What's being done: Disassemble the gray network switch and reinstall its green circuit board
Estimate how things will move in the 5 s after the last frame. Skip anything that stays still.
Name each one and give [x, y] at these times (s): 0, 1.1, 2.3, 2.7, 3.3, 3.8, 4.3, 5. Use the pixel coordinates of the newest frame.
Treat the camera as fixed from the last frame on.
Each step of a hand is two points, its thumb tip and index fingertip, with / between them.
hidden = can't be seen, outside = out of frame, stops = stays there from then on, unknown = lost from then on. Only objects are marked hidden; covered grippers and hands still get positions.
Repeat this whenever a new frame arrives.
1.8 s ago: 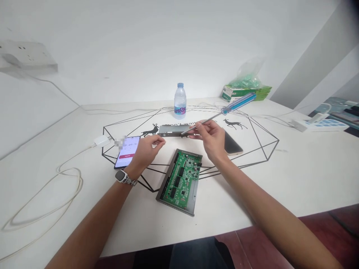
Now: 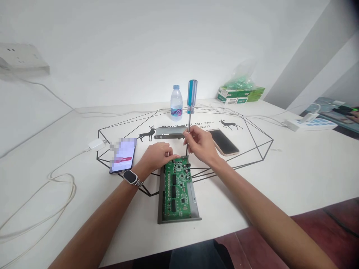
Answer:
blue-handled screwdriver: [190, 111] [183, 117] [179, 118] stops
gray switch base with green circuit board: [178, 188] [195, 179] stops
left hand: [180, 154]/[168, 159] [175, 154]/[166, 162] [182, 144]/[183, 149] [182, 144]/[184, 147] [182, 145]/[185, 149] [182, 146]/[185, 149] [182, 147]/[184, 149] [181, 145]/[182, 146]
right hand: [184, 131]/[186, 137] [179, 138]/[177, 136] [175, 125]/[179, 119] [170, 120]/[179, 125] [172, 121]/[180, 126] [172, 121]/[179, 125] [173, 121]/[173, 123] [173, 125]/[171, 125]

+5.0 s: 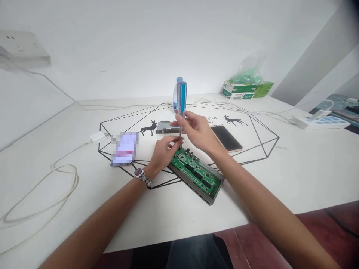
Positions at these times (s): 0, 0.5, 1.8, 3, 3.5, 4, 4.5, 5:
right hand: [174, 120]/[173, 119] [179, 137]/[180, 136] [180, 135]/[178, 136] [178, 135]/[179, 134] stops

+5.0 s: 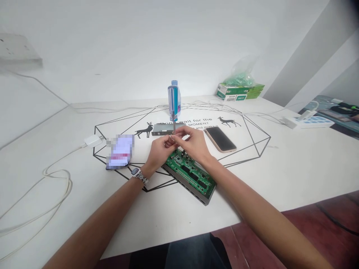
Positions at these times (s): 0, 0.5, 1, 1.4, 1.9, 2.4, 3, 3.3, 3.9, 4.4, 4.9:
blue-handled screwdriver: [174, 117] [174, 116] [170, 118] [173, 117] [171, 117] [174, 116] [172, 116] [175, 116] [179, 114] [203, 107] [208, 111]
small dark screw: hidden hidden hidden hidden hidden hidden hidden hidden hidden [171, 142] [154, 141]
left hand: [181, 143]/[175, 147] [179, 144]/[177, 148] [181, 144]/[175, 146] [178, 144]/[176, 146] [179, 145]/[176, 146] [180, 144]/[176, 147] [177, 144]/[175, 147] [178, 144]/[178, 145] [168, 139]/[169, 141] [173, 144]/[171, 145] [154, 141]/[155, 142]
right hand: [173, 137]/[174, 136] [173, 137]/[172, 138] [173, 138]/[174, 137] [175, 137]/[173, 136] [173, 137]/[172, 137] [173, 137]/[172, 136] [175, 138]/[172, 136] [175, 138]/[173, 134] [176, 137]/[177, 140] [182, 122]/[186, 128] [186, 119]/[189, 124]

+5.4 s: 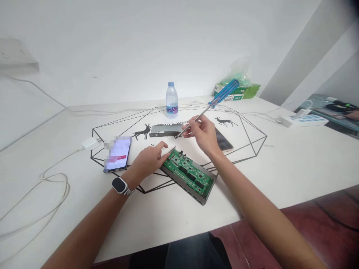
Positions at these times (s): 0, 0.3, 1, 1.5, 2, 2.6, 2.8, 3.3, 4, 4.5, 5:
blue-handled screwdriver: [211, 105] [210, 105] [209, 103] [200, 105] [204, 101] [183, 118] [183, 117] [183, 117] [175, 116] stops
gray switch base with green circuit board: [188, 174] [183, 165] [180, 166] [189, 164] [194, 171] [190, 173] stops
left hand: [169, 154]/[167, 150] [158, 162]/[161, 151] [162, 190]/[157, 189] [219, 196]/[207, 191] [186, 145]/[180, 149] [169, 153]/[169, 153] [169, 153]/[169, 153] [170, 153]/[169, 153] [178, 144]/[178, 146] [177, 145]/[177, 148] [178, 145]/[176, 149]
right hand: [188, 118]/[192, 121] [188, 118]/[192, 121] [189, 121]/[191, 123] [187, 124]/[190, 129] [192, 119]/[198, 127] [175, 136]/[177, 139] [176, 136]/[178, 139] [176, 137]/[177, 139] [166, 118]/[173, 124] [164, 120]/[168, 122] [166, 120]/[171, 122]

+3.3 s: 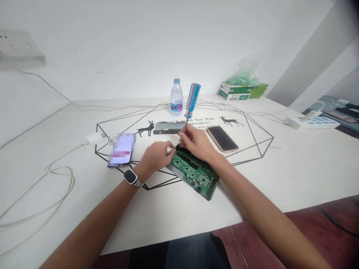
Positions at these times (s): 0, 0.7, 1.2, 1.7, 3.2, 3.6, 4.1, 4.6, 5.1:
blue-handled screwdriver: [188, 114] [182, 114] [181, 114] [180, 115] hidden [183, 114] [181, 114] stops
left hand: [173, 151]/[173, 150] [182, 142]/[182, 144] [181, 143]/[181, 146] [182, 143]/[180, 147] [182, 144]/[180, 148] [182, 144]/[180, 148] [182, 144]/[180, 148] [182, 144]/[180, 148] [180, 142]/[182, 142]
right hand: [180, 134]/[182, 137] [173, 115]/[179, 121] [171, 117]/[174, 119] [172, 117]/[177, 120] unknown

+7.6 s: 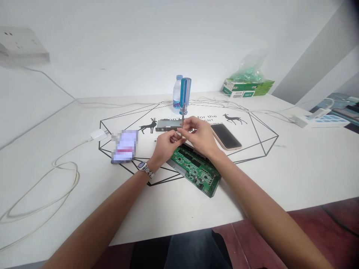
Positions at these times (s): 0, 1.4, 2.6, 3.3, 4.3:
blue-handled screwdriver: [183, 110] [181, 111] [184, 111] [187, 108] [213, 108]
left hand: [187, 139]/[180, 143] [185, 142]/[182, 142] [183, 142]/[180, 141] [175, 137]/[177, 139] [171, 137]/[170, 136]
right hand: [180, 131]/[182, 130] [181, 133]/[180, 131] [182, 132]/[178, 132] [181, 133]/[182, 136] [184, 120]/[185, 124]

